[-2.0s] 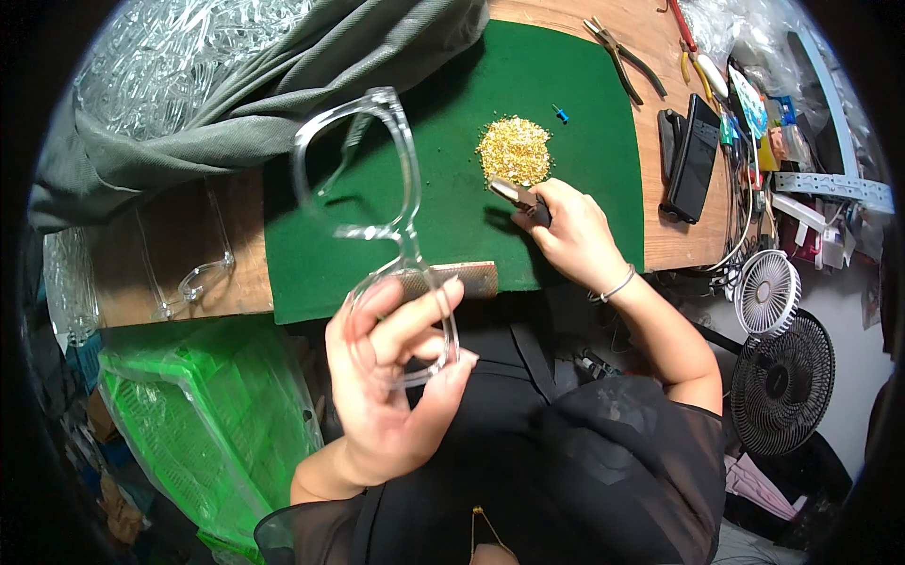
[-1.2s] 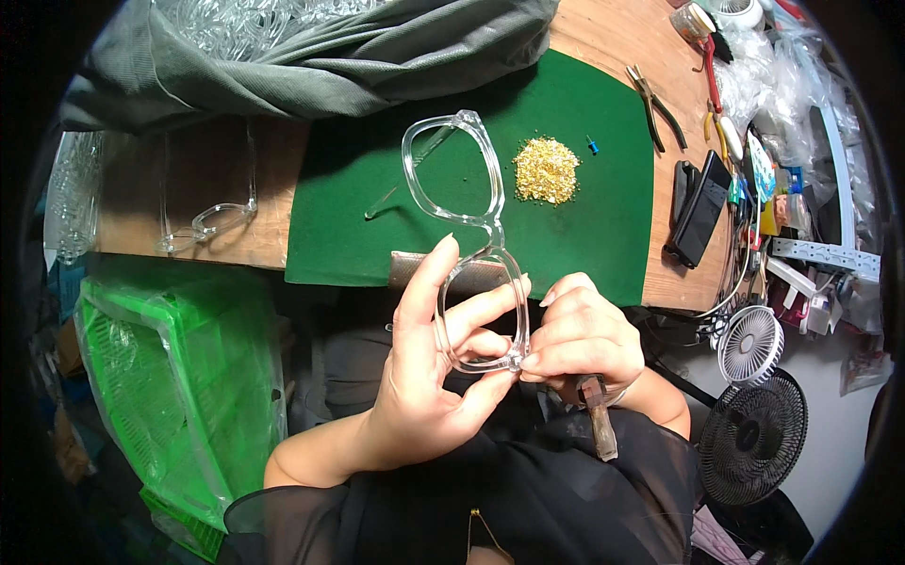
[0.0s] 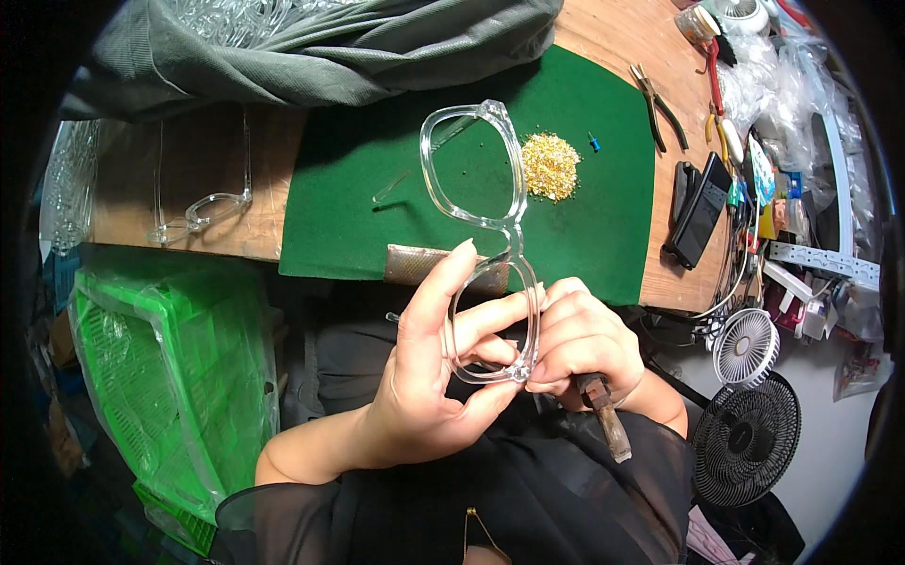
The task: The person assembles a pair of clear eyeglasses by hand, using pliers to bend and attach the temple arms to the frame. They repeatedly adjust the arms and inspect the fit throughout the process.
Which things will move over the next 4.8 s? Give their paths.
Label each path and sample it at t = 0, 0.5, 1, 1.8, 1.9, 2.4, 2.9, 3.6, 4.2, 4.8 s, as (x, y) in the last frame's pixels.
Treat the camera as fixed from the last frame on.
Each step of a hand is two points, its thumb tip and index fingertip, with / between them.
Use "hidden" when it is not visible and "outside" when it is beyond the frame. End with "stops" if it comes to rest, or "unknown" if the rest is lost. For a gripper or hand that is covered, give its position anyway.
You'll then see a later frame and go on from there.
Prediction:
clear plastic eyeglass frame: (513, 236) (514, 237) (520, 239) (519, 239) (517, 241) (502, 251) (546, 301) (569, 370) (540, 351) (534, 355)
rusty pliers with padded jaws: (597, 393) (594, 386) (597, 383) (598, 357) (598, 355) (547, 371) (541, 386) stops
left hand: (519, 380)/(454, 236) (516, 378)/(453, 236) (521, 379)/(458, 233) (511, 379)/(457, 242) (509, 383)/(450, 242) (500, 396)/(442, 241) (504, 395)/(508, 317) (506, 420)/(545, 403) (488, 411)/(534, 384) (491, 434)/(512, 366)
right hand: (519, 390)/(529, 367) (514, 390)/(528, 363) (519, 388)/(533, 366) (521, 382)/(540, 363) (526, 384)/(542, 367) (525, 397)/(532, 373) (541, 371)/(539, 350) (538, 363)/(542, 347) (531, 359)/(544, 353) (524, 359)/(539, 350)

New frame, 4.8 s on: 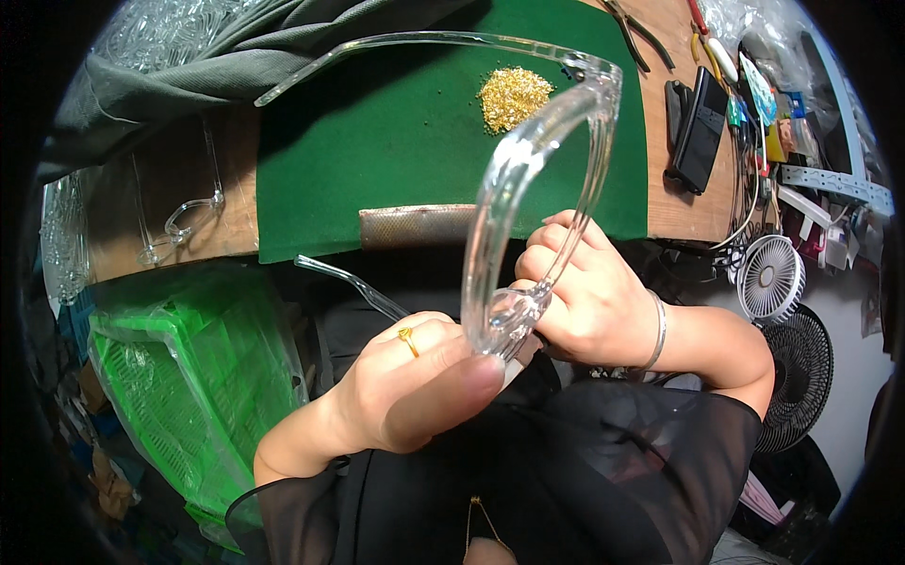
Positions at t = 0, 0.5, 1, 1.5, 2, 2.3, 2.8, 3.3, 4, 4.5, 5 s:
clear plastic eyeglass frame: (523, 304) (476, 222) (447, 199) (437, 174) (360, 158) (341, 170) (406, 157) (444, 153) (462, 160) (472, 164) (480, 180)
rusty pliers with padded jaws: (534, 343) (522, 321) (530, 332) (519, 309) (521, 193) (545, 189) (528, 156) (587, 261) (598, 303) (593, 304) (602, 286)
left hand: (484, 399)/(502, 320) (485, 353)/(404, 235) (497, 360)/(374, 194) (477, 339)/(367, 182) (415, 332)/(283, 168) (417, 312)/(269, 187) (476, 303)/(337, 169) (507, 308)/(383, 169) (507, 321)/(397, 180) (514, 322)/(397, 178) (507, 329)/(421, 194)
right hand: (518, 311)/(532, 298) (525, 322)/(515, 295) (514, 382)/(510, 351) (516, 346)/(527, 311) (529, 205)/(516, 159) (552, 200)/(540, 150) (522, 168)/(530, 154) (497, 293)/(513, 270) (502, 320)/(517, 290) (503, 325)/(518, 298) (541, 301)/(545, 268)

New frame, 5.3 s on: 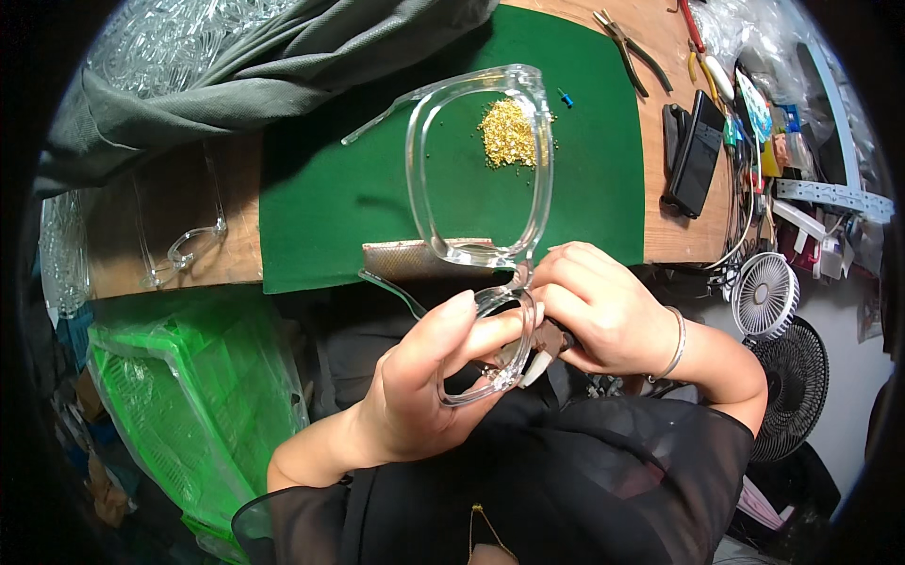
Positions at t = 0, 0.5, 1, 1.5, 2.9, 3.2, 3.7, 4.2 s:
clear plastic eyeglass frame: (519, 273) (559, 313) (574, 343) (542, 333) (405, 185) (372, 186) (384, 235) (483, 306)
rusty pliers with padded jaws: (552, 339) (558, 353) (554, 356) (549, 358) (582, 238) (568, 256) (553, 278) (512, 336)
left hand: (512, 370)/(461, 291) (504, 382)/(536, 348) (514, 405)/(540, 360) (488, 398)/(508, 376) unknown
right hand: (541, 330)/(541, 305) (540, 341)/(546, 323) (515, 335)/(556, 326) (532, 338)/(544, 320) (544, 250)/(534, 229) (535, 261)/(533, 242) (533, 280)/(531, 265) (515, 303)/(510, 285)

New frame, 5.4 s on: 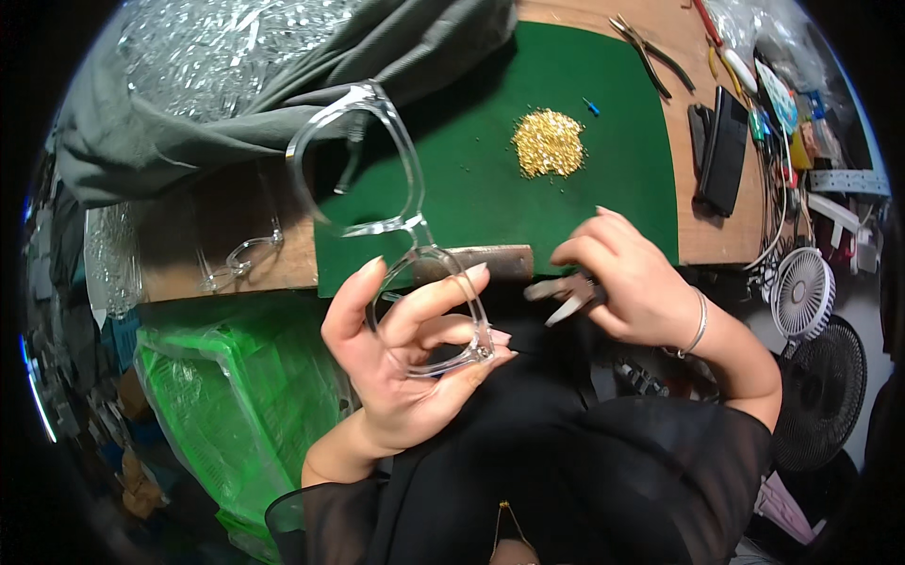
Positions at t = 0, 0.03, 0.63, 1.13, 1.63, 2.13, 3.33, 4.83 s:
clear plastic eyeglass frame: (420, 233) (417, 224) (388, 256) (489, 330) (545, 371) (550, 377) (533, 383) (507, 388)
rusty pliers with padded jaws: (581, 290) (588, 275) (601, 229) (572, 187) (628, 341) (633, 344) (611, 330) (570, 346)
left hand: (495, 354)/(374, 252) (496, 354)/(370, 242) (468, 354)/(345, 248) (449, 328)/(479, 354) (537, 386)/(542, 317) (538, 398)/(548, 329) (523, 405)/(541, 355) (522, 400)/(536, 357)
right hand: (569, 294)/(556, 263) (579, 284)/(568, 252) (605, 239)/(595, 202) (563, 197)/(573, 186) (556, 343)/(566, 315) (557, 355)/(563, 327) (584, 327)/(591, 302) (567, 339)/(571, 320)

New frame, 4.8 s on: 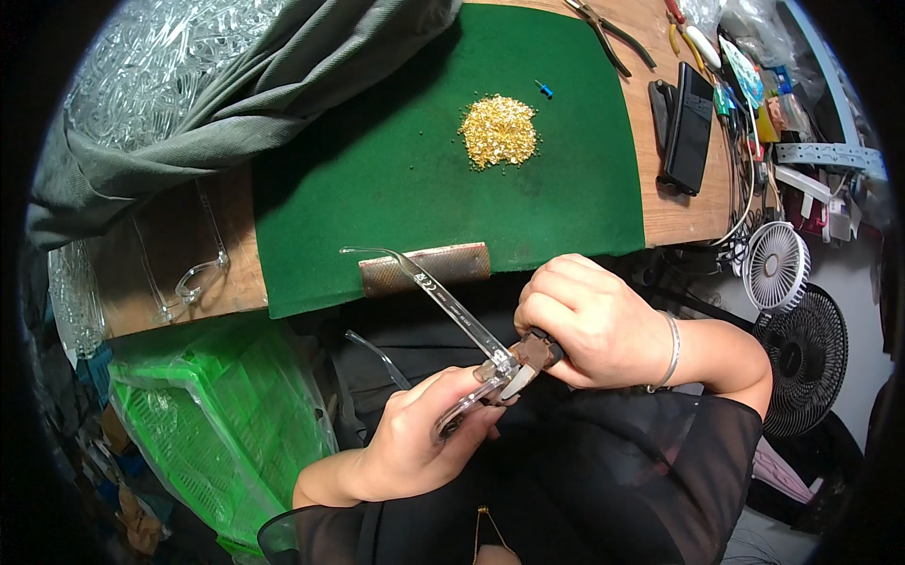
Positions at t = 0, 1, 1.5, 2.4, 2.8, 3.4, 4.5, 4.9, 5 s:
clear plastic eyeglass frame: (474, 401) (457, 290) (482, 334) (511, 384) (513, 385) (511, 388) (478, 407) (472, 403) (468, 399)
rusty pliers with padded jaws: (536, 352) (537, 175) (517, 166) (591, 344) (593, 334) (604, 325) (541, 354) (537, 353) (530, 344)
left hand: (491, 411)/(500, 367) (466, 296)/(449, 239) (484, 347)/(473, 280) (506, 409)/(508, 338) (506, 408)/(507, 337) (501, 409)/(507, 342) (494, 401)/(501, 366) stops
right hand: (532, 343)/(535, 325) (529, 187)/(534, 175) (507, 181)/(515, 166) (512, 360)/(508, 337) (517, 357)/(514, 336) (530, 342)/(533, 316) (532, 353)/(545, 332) (531, 355)/(544, 334) (524, 357)/(535, 327)

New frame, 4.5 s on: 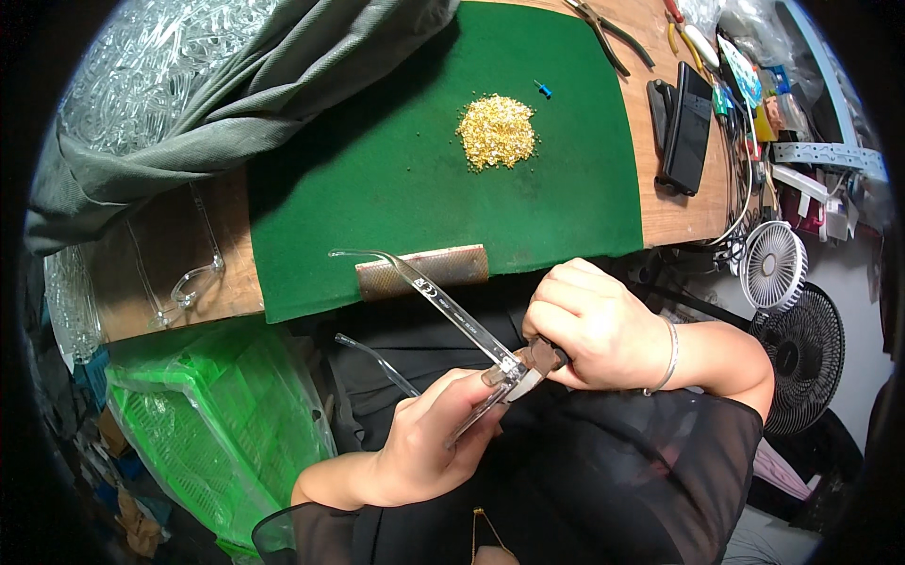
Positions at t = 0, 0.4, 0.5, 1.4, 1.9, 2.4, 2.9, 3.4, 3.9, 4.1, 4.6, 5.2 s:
clear plastic eyeglass frame: (478, 411) (472, 407) (468, 403) (472, 403) (489, 405) (489, 395) (487, 396) (488, 392) (463, 425) (465, 431) (482, 408) (458, 385)
rusty pliers with padded jaws: (540, 357) (536, 356) (529, 347) (530, 330) (532, 362) (532, 351) (533, 346) (530, 341) (531, 321) (532, 313) (573, 344) (551, 302)
left hand: (494, 405)/(501, 370) (493, 406)/(496, 369) (494, 407)/(496, 367) (474, 417)/(472, 363) (488, 415)/(489, 366) (494, 404)/(488, 362) (492, 406)/(489, 356) (493, 397)/(487, 354) (453, 443)/(467, 356) (450, 447)/(467, 358) (502, 404)/(498, 372) (474, 402)/(463, 343)
right hand: (531, 356)/(545, 335) (530, 358)/(543, 337) (524, 360)/(534, 330) (513, 362)/(511, 340) (521, 403)/(520, 377) (512, 381)/(523, 361) (540, 360)/(521, 335) (524, 359)/(532, 341) (525, 357)/(517, 326) (522, 350)/(515, 319) (520, 377)/(508, 357) (533, 314)/(526, 291)

